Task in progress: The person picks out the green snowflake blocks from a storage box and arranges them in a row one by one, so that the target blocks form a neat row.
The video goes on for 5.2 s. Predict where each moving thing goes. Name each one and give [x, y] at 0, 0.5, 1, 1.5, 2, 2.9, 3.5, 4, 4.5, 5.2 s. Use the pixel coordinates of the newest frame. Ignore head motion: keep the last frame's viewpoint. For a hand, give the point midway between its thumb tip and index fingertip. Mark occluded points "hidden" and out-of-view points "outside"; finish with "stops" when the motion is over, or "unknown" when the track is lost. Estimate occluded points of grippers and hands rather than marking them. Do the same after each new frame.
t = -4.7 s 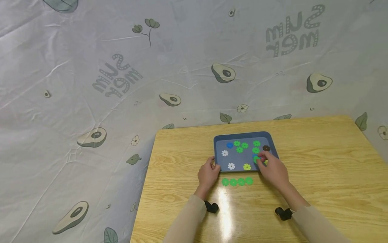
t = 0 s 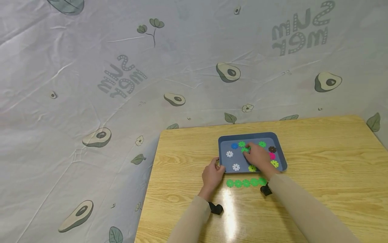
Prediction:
green snowflake block: [245, 151] [245, 150] [245, 152] [248, 153] [254, 158] [270, 175] [270, 180] stops
right hand: [248, 150] [248, 151] [250, 150] [252, 152] [258, 157] [274, 174] [275, 179] [275, 180] [275, 178] [269, 166]

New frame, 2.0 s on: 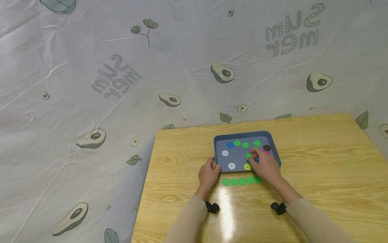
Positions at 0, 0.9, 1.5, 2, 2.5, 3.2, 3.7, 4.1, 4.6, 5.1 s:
green snowflake block: [249, 157] [264, 173] [265, 178] stops
right hand: [253, 156] [268, 172] [269, 178] [269, 178] [269, 176] [263, 165] [260, 153] [260, 150] stops

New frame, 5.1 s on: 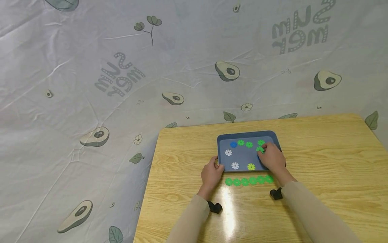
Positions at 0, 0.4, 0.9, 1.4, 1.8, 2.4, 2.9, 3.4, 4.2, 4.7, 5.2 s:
green snowflake block: [260, 149] [259, 150] [262, 154] [270, 160] [274, 166] [281, 173] [279, 174] stops
right hand: [264, 150] [264, 150] [267, 153] [275, 158] [280, 165] [284, 171] [285, 173] [284, 172] [284, 165] [271, 150] [261, 146]

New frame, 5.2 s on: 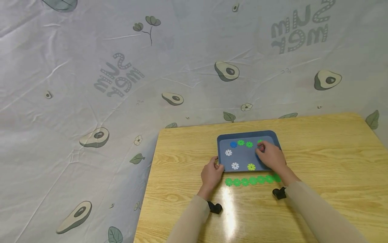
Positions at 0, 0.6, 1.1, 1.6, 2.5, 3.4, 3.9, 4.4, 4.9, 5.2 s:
green snowflake block: [249, 144] [249, 144] [251, 144] [254, 145] [267, 150] [286, 172] [287, 178] stops
right hand: [260, 148] [254, 143] [255, 144] [258, 145] [272, 150] [291, 171] [292, 177] [291, 179] [292, 169] [284, 160]

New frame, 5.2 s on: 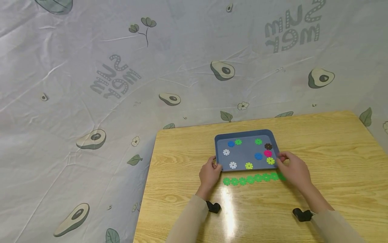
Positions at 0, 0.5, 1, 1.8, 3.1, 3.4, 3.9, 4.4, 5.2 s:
green snowflake block: [238, 142] [238, 142] [238, 142] [239, 141] [248, 143] [257, 145] [277, 152] [297, 166] [293, 175]
right hand: [280, 158] [261, 148] [251, 142] [243, 140] [252, 143] [261, 146] [282, 151] [301, 164] [298, 174]

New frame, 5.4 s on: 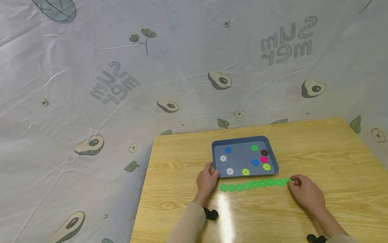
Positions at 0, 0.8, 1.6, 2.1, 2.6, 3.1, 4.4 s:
green snowflake block: [255, 148] [255, 148] [255, 148] [254, 149] [253, 151] [258, 151] [298, 180]
right hand: [293, 181] [282, 161] [262, 147] [259, 149] [259, 151] [263, 151] [302, 178]

